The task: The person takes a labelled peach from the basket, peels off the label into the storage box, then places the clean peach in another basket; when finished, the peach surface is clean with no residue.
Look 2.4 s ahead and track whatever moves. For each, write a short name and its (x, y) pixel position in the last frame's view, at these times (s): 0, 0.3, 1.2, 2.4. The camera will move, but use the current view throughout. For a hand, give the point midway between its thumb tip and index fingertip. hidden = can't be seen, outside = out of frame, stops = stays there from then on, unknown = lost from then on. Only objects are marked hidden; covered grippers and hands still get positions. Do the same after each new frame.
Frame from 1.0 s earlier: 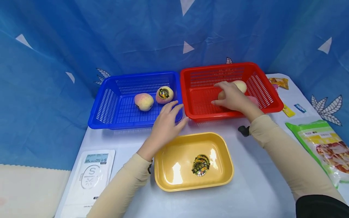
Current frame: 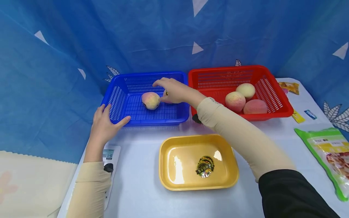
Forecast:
right hand: (155, 93) (148, 98) (147, 101) (144, 96)

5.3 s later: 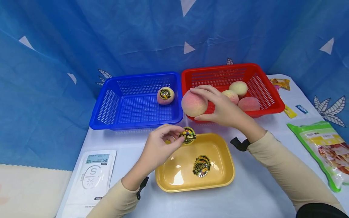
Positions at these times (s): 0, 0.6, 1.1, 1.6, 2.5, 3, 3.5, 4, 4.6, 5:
pink and yellow peach: (194, 103) (209, 100) (217, 93) (208, 89) (205, 90) (199, 90) stops
pink and yellow peach: (166, 96) (166, 96) (166, 96) (166, 96) (166, 96) (166, 96) (164, 96) (163, 96) (162, 100) (162, 105)
round black and gold label: (188, 136) (199, 166) stops
round black and gold label: (165, 94) (165, 94) (165, 94) (165, 94) (165, 94) (165, 94) (164, 94) (162, 94) (159, 101) (156, 104)
left hand: (185, 138) (196, 171) (195, 141) (189, 110) (188, 112) (137, 110) (108, 113) stops
right hand: (193, 105) (207, 102) (215, 93) (206, 88) (204, 88) (182, 90) (158, 94) (162, 94) (158, 98) (158, 105)

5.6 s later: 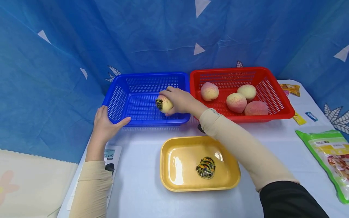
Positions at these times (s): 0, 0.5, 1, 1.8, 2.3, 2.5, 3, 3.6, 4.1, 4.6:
pink and yellow peach: (165, 104) (173, 96) (183, 99) (184, 103) (186, 104) (188, 104) (196, 103) (219, 103) (227, 102) (224, 100)
round black and gold label: (159, 104) (169, 95) (180, 98) (180, 105) (183, 107) (185, 108) (194, 123) (208, 166) stops
right hand: (161, 104) (169, 96) (178, 98) (179, 104) (181, 106) (183, 106) (194, 105) (215, 102) (223, 103) (222, 98)

